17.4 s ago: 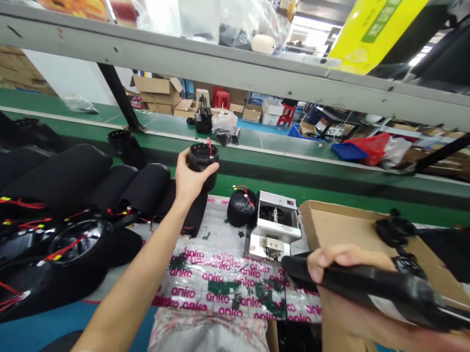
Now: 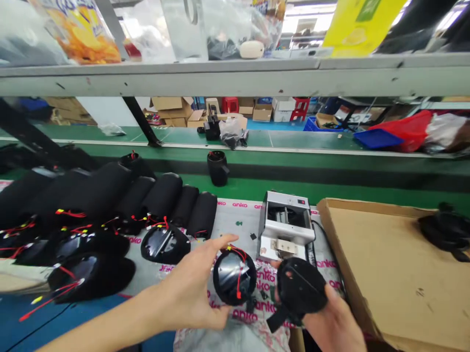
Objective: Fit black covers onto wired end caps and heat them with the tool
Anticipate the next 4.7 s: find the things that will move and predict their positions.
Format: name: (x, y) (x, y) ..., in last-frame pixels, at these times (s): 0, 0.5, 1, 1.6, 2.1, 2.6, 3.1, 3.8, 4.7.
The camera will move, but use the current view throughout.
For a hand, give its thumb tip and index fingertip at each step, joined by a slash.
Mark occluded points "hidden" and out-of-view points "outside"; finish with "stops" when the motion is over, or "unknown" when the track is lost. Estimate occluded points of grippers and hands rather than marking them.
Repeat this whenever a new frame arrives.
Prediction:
black cylindrical speaker body with wires: (234, 276) (237, 280) (240, 278) (242, 278) (240, 274) (240, 275) (240, 275) (241, 284) (233, 280)
round black cover with strap: (301, 286) (280, 277) (279, 280) (279, 283) (282, 280) (284, 290) (276, 285) (269, 293) (250, 286)
left hand: (217, 298)/(233, 236) (230, 278)/(220, 273) (245, 273)/(246, 280) (256, 281)/(259, 285) (250, 274)/(258, 281) (252, 274)/(257, 279) (250, 274)/(256, 275) (250, 273)/(248, 286) (239, 281)/(250, 272)
right hand: (329, 278)/(298, 269) (306, 270)/(273, 262) unknown

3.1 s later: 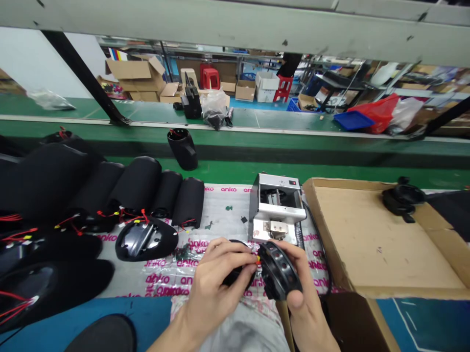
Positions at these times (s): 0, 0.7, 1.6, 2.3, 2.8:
round black cover with strap: (279, 270) (272, 279) (250, 273) (237, 265) (234, 268)
left hand: (249, 261)/(257, 262) (248, 260)/(248, 274) (236, 268)/(249, 259) (219, 253)/(238, 240) (211, 259)/(227, 242)
right hand: (297, 293)/(274, 246) (281, 307)/(271, 249) (255, 304)/(254, 244) (236, 285)/(247, 248) (238, 284)/(253, 253)

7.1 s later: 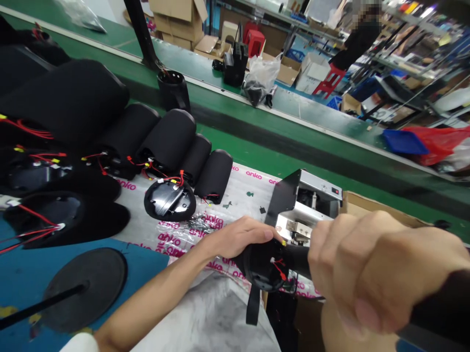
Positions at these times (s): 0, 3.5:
left hand: (280, 233)/(285, 250) (275, 309)/(261, 234)

